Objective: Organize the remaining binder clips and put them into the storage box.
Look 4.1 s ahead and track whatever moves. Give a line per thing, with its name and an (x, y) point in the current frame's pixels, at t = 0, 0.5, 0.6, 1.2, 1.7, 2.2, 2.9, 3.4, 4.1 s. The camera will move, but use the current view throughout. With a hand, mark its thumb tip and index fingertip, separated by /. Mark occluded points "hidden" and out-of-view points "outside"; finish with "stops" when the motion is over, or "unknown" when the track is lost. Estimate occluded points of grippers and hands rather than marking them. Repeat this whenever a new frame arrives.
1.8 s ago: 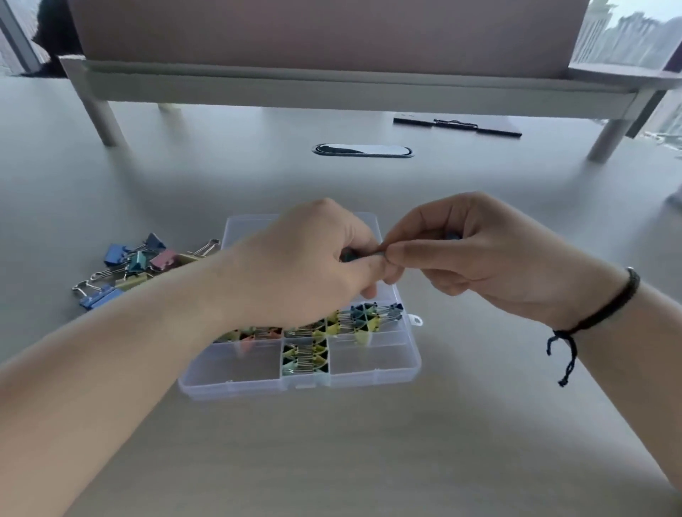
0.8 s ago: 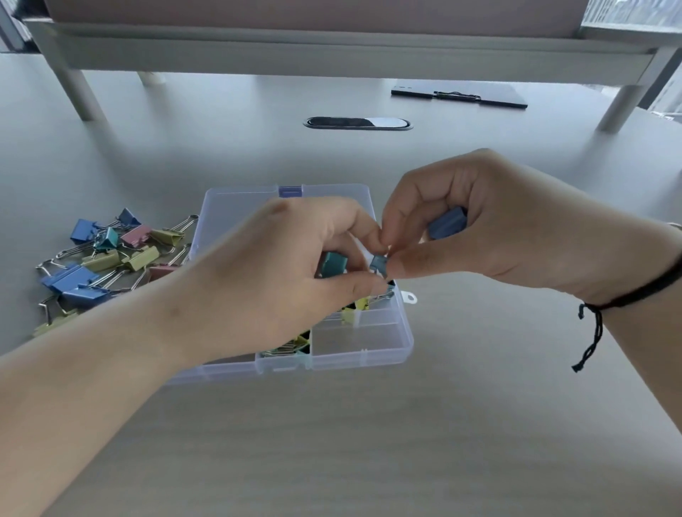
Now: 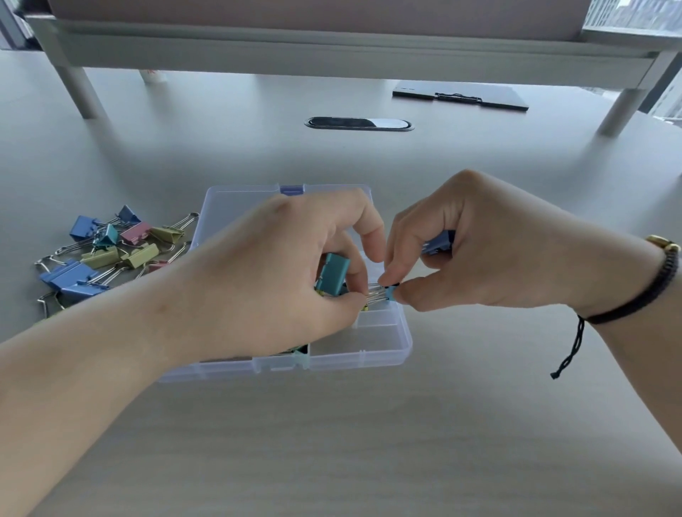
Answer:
teal binder clip: (334, 274) (333, 270) (332, 268) (323, 268) (330, 254) (214, 138) hidden hidden hidden
blue binder clip: (439, 242) (431, 247) (430, 247) (434, 248) (439, 254) (414, 220) hidden hidden hidden
left hand: (371, 296)/(386, 257) (371, 302)/(388, 271) (371, 298)/(387, 270) (386, 304)/(382, 287) (391, 303)/(393, 244) (259, 152)/(275, 154) (116, 310)/(99, 247) (84, 263)/(78, 245) outside
right hand: (394, 301)/(384, 298) (389, 296)/(390, 296) (389, 297)/(392, 296) (374, 302)/(378, 284) (384, 311)/(385, 288) (368, 228)/(358, 231) (105, 244)/(129, 232) (111, 234)/(114, 239) (31, 281)/(88, 248)

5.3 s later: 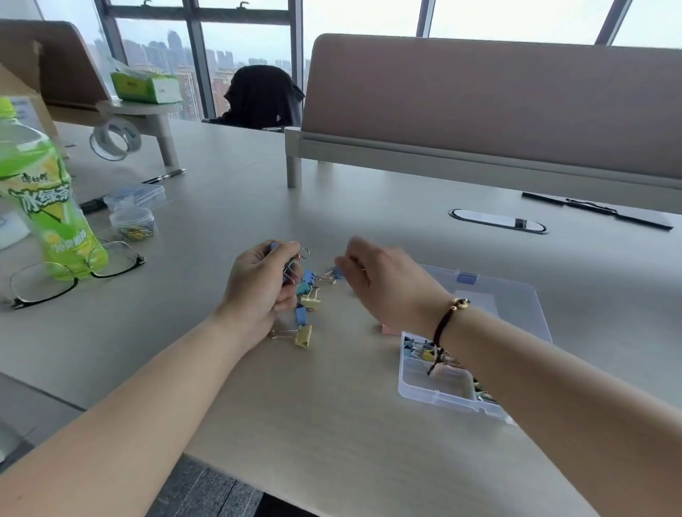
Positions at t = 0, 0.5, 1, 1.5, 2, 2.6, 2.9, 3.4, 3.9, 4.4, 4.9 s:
blue binder clip: hidden hidden hidden hidden hidden hidden hidden (567, 317) (568, 319) (569, 321) (574, 329)
yellow binder clip: hidden (552, 274) (582, 287) (555, 282) (553, 300) (569, 354) (561, 356) stops
pink binder clip: hidden (557, 295) (582, 311) (581, 309) (592, 306) (604, 335) (597, 322) (565, 332) (560, 320) (555, 309) (531, 294)
pink binder clip: hidden hidden hidden hidden hidden hidden hidden (572, 302) (577, 304) (582, 306) (588, 309)
blue binder clip: hidden hidden (486, 266) (471, 268) (470, 278) (465, 277) (468, 279) (526, 315) (519, 315) (514, 290) (488, 275)
teal binder clip: hidden hidden hidden hidden hidden hidden hidden (511, 327) (511, 330) (504, 306) (480, 287)
blue binder clip: hidden (443, 282) (468, 303) hidden hidden hidden hidden hidden hidden hidden hidden
left hand: (297, 245)/(297, 258) (473, 259)/(481, 262) (529, 277)/(519, 288) (509, 280)/(505, 290) (506, 291)/(503, 300) (502, 287)/(498, 296) (507, 289)/(502, 298) (578, 344)/(592, 320) (551, 328)/(557, 335) (570, 309)/(552, 300) (535, 282)/(525, 283)
right hand: (339, 253)/(358, 268) (520, 254)/(531, 271) (543, 257)/(552, 282) (553, 258)/(560, 288) (524, 315)/(530, 291) (546, 360)/(540, 338) (546, 315)/(536, 326) (562, 268)/(514, 286) (531, 276)/(500, 302) (564, 265)/(541, 299) (523, 312)/(524, 298)

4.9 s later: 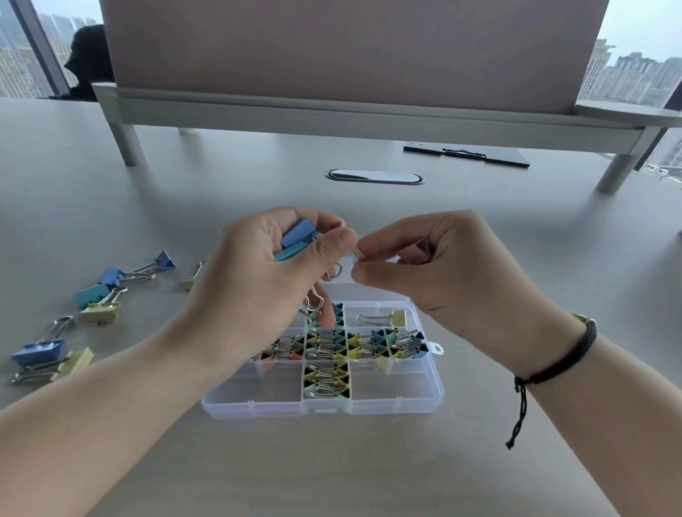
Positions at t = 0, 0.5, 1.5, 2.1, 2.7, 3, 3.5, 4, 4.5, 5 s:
blue binder clip: (417, 280) (424, 288) (403, 304) (414, 295) (424, 288) (428, 267) (376, 292) (343, 276) (385, 268) (404, 309)
pink binder clip: (352, 247) (361, 316) hidden (353, 320) stops
pink binder clip: (413, 254) (406, 265) (388, 290) (358, 276) (355, 311) stops
blue binder clip: (298, 232) (293, 236) (337, 282) (318, 266) (315, 264) (316, 267) (338, 282) (324, 271) (306, 248) (299, 247)
teal binder clip: (291, 250) (288, 251) (324, 301) (306, 283) (302, 281) (303, 283) (322, 304) (310, 288) (296, 271) (290, 266)
left hand: (351, 231)/(350, 235) (347, 232)/(345, 218) (388, 309)/(410, 281) (361, 290)/(372, 267) (342, 277)/(362, 262) (353, 282)/(368, 259) (384, 313)/(396, 284) (375, 300)/(379, 289) (359, 275)/(374, 228) (343, 264)/(352, 228)
right hand: (355, 272)/(354, 254) (376, 314)/(368, 306) (376, 209)/(337, 250) (380, 290)/(372, 288) (369, 316)/(370, 316) (365, 271)/(355, 266) (410, 198)/(324, 185) (341, 255)/(314, 227) (384, 300)/(376, 260) (402, 322)/(392, 308)

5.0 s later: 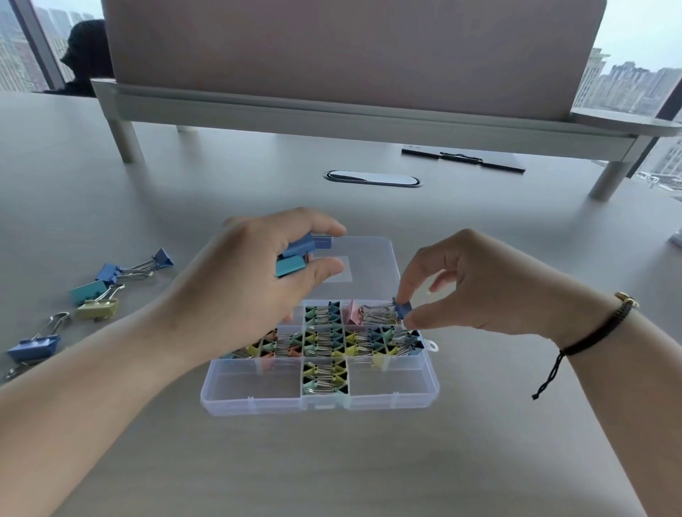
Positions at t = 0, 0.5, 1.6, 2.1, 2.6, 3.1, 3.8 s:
teal binder clip: hidden hidden (201, 265) (196, 275) (196, 252) (201, 265) (193, 230)
blue binder clip: (299, 246) (292, 233) (220, 282) (211, 321) (200, 322) stops
teal binder clip: (290, 265) hidden (255, 279) (275, 284) (253, 297) (267, 305) (285, 318)
left hand: (342, 264)/(351, 229) (337, 230)/(339, 249) (258, 310)/(264, 277) (249, 328)/(260, 295) (260, 269)/(253, 282) (264, 289)/(261, 296) (207, 225)/(210, 222)
right hand: (399, 323)/(389, 308) (344, 286)/(349, 269) (280, 288)/(281, 291) (297, 282)/(298, 285) (277, 271)/(279, 258) (280, 268)/(272, 247) (275, 287)/(240, 281)

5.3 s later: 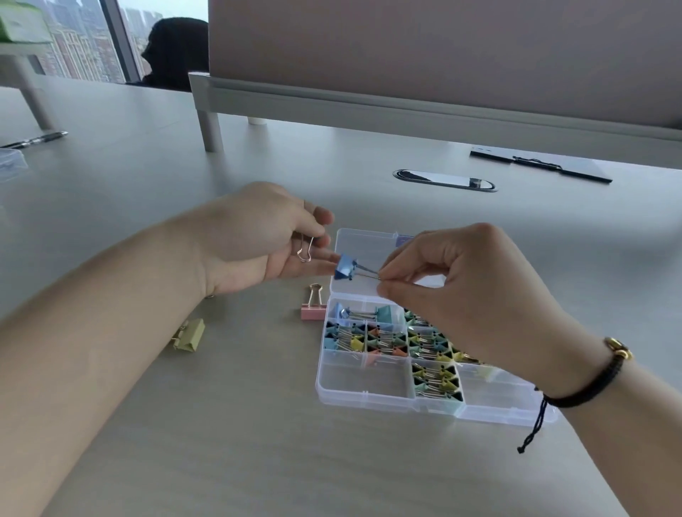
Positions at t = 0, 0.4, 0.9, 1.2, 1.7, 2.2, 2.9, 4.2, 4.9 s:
teal binder clip: (304, 243) (311, 215) (344, 260) (352, 274) (360, 286) (385, 299) (390, 315) hidden hidden
blue binder clip: (345, 268) (336, 305) stops
bunch of blue and pink binder clips: hidden hidden hidden hidden hidden hidden hidden (250, 245) (218, 255)
left hand: (321, 237)/(336, 230) (315, 219)/(337, 220) (360, 253)/(366, 244) (375, 274)/(371, 264) (368, 283)/(378, 274) (368, 281)/(355, 285) (321, 251)/(317, 254) (216, 289)/(191, 290) (192, 266)/(186, 265)
right hand: (381, 286)/(379, 288) (370, 310)/(365, 312) (374, 283)/(376, 265) (383, 277)/(383, 269) (378, 266)/(386, 251) (379, 310)/(369, 296) (383, 309)/(377, 314) (266, 243)/(260, 241) (193, 253)/(229, 240)

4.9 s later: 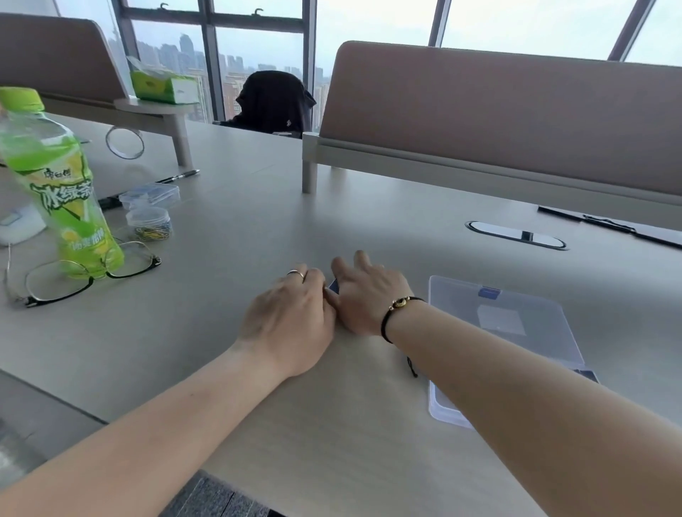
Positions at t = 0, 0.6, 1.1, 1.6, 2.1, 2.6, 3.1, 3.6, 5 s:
large yellow binder clip: hidden hidden hidden hidden (623, 375) (604, 352) (577, 344) (567, 363) (578, 433)
bunch of yellow, teal and blue binder clips: hidden hidden (316, 296) (350, 277) (544, 308) (546, 326) (547, 343) (542, 359) (535, 352)
bunch of blue and pink binder clips: (334, 287) (338, 292) (340, 294) (449, 265) (612, 331) (612, 320) (676, 338) outside (664, 400)
left hand: (324, 295)/(318, 293) (329, 287)/(314, 312) (335, 290)/(305, 308) (385, 264)/(354, 302) (610, 354)/(594, 327) (637, 371)/(592, 352) (586, 348)/(584, 350) (590, 370)/(564, 370) (587, 381)/(578, 379)
right hand: (319, 284)/(340, 275) (331, 283)/(351, 282) (335, 285)/(352, 289) (418, 246)/(448, 271) (596, 276)/(623, 326) (610, 276)/(618, 316) (646, 295)/(648, 316) (639, 343)/(606, 368) (614, 346)/(592, 370)

